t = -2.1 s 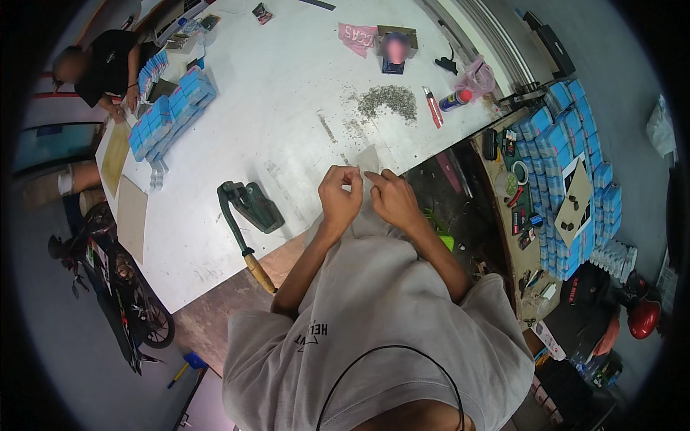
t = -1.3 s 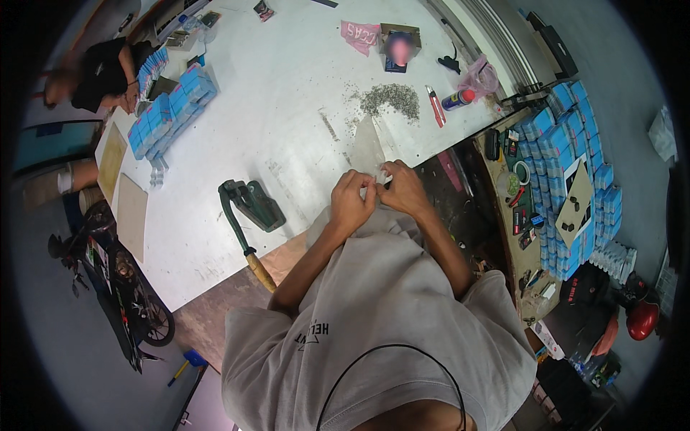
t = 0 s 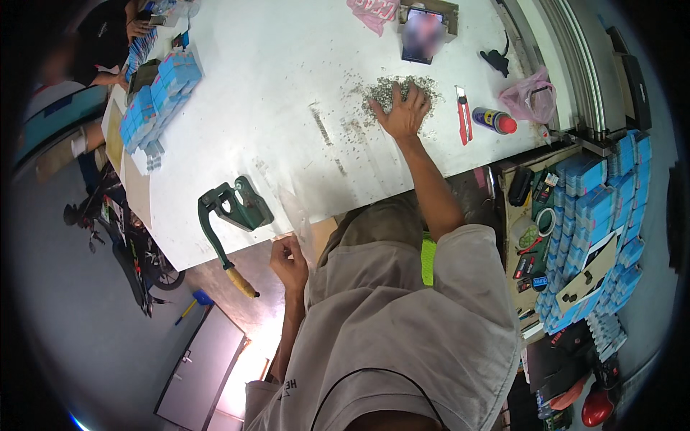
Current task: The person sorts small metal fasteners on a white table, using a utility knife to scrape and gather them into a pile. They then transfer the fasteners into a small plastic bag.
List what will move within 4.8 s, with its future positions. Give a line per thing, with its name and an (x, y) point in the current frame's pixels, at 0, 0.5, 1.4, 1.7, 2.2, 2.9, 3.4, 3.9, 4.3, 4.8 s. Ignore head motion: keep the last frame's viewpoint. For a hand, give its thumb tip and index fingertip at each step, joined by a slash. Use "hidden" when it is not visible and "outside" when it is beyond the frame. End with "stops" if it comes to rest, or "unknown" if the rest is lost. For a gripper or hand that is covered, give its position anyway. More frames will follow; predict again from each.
small clear plastic bag: (295, 213) (305, 204) (326, 184) (330, 177) (335, 161) (328, 152) (335, 136) (353, 119) (349, 124) (357, 126)
handful of small metal fasteners: hidden (404, 100) (417, 120) (420, 118) (430, 119) (416, 139) (413, 137) (398, 161) (398, 164) (403, 167)
left hand: (293, 237)/(294, 244) (303, 230)/(302, 237) (323, 212)/(322, 220) (330, 203)/(329, 210) (344, 187)/(346, 179) (345, 182)/(345, 175) (351, 171)/(348, 160) (368, 168)/(373, 149) (379, 173)/(385, 148) (383, 172)/(386, 152)
right hand: (373, 100)/(397, 84) (387, 94)/(396, 98) (420, 101)/(417, 107) (419, 101)/(415, 109) (431, 99)/(424, 106) (414, 122)/(409, 126) (409, 118)/(400, 126) (389, 144)/(380, 148) (392, 147)/(386, 147) (399, 149)/(392, 150)

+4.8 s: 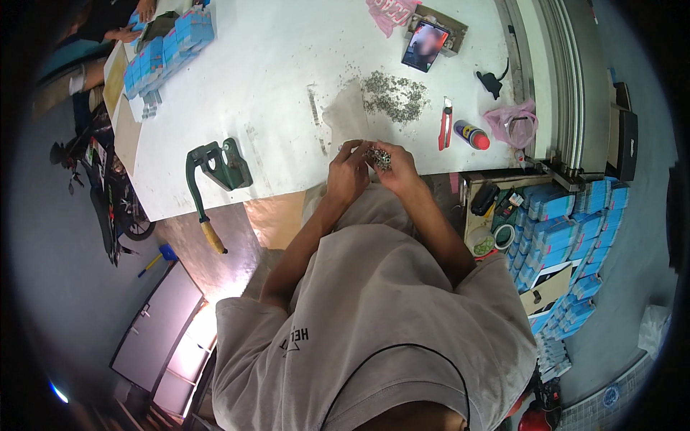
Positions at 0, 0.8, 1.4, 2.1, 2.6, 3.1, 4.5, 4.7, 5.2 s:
small clear plastic bag: (346, 114) (350, 117) (355, 122) (323, 142) (243, 175) (259, 186) (282, 184) (289, 192) (303, 189)
left hand: (360, 159)/(367, 142) (361, 160)/(366, 145) (366, 168)/(371, 151) (318, 172)/(316, 154) (243, 195)/(234, 183) (246, 205)/(237, 193) (273, 202)/(264, 191) (279, 208)/(272, 197) (292, 208)/(285, 196)
right hand: (379, 142)/(373, 141) (378, 141)/(370, 143) (378, 139)/(369, 146) (403, 163)/(406, 157) (386, 169)/(390, 165) (334, 142)/(338, 140) (352, 117)/(349, 113) (364, 101)/(367, 93) (371, 101)/(372, 95)

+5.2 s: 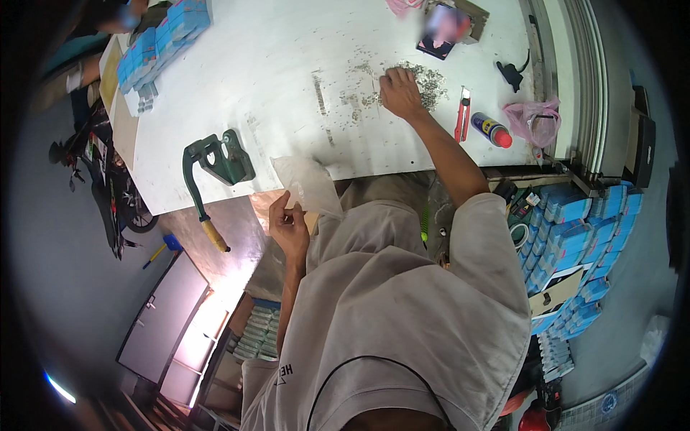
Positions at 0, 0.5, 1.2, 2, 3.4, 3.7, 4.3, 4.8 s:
small clear plastic bag: (308, 184) (315, 178) (317, 176) (328, 167) (349, 116) (356, 99) (372, 94) (378, 95)
handful of small metal fasteners: hidden hidden (403, 84) (423, 101) (407, 124) (395, 137) (409, 144) (408, 141)
left hand: (297, 205)/(289, 192) (306, 198)/(299, 184) (308, 194)/(302, 180) (322, 180)/(318, 164) (347, 148)/(349, 130) (367, 141)/(370, 121) (388, 139)/(397, 122) (395, 140)/(403, 125)
right hand: (382, 88)/(383, 82) (378, 99)/(397, 66) (386, 84)/(394, 86) (422, 79)/(420, 87) (403, 103)/(400, 108) (394, 115)/(389, 118) (407, 123)/(404, 123) (412, 124)/(408, 124)

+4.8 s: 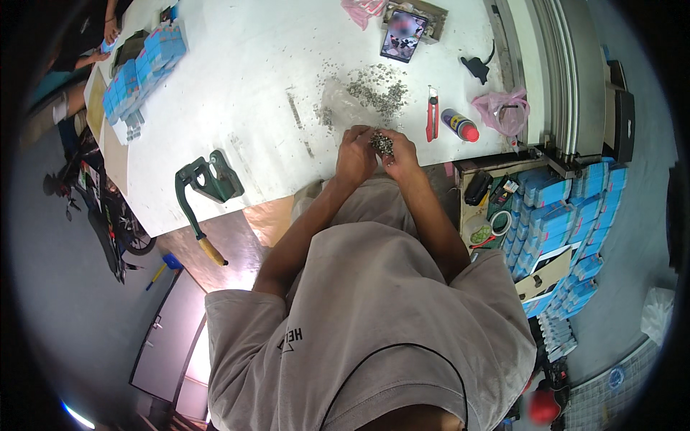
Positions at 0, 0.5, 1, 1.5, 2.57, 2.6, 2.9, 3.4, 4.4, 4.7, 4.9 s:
small clear plastic bag: (347, 106) (347, 105) (345, 105) (345, 105) (344, 105) (345, 103) (333, 97) (326, 110) (232, 186) (247, 214) (263, 209)
left hand: (368, 146)/(374, 131) (367, 141)/(371, 130) (365, 141)/(369, 130) (362, 140)/(367, 129) (356, 129)/(364, 118) (355, 127)/(363, 117) (337, 120)/(343, 109) (301, 133)/(307, 118) (215, 218)/(213, 202) (236, 228)/(234, 215) (252, 233)/(252, 223)
right hand: (383, 129)/(380, 128) (382, 130)/(380, 132) (384, 126)/(377, 131) (384, 120)/(375, 126) (390, 118)/(388, 131) (389, 113)/(388, 125) (392, 106)/(395, 97) (389, 144)/(390, 143) (330, 145)/(333, 141) (300, 131)/(304, 125) (269, 119)/(271, 111)

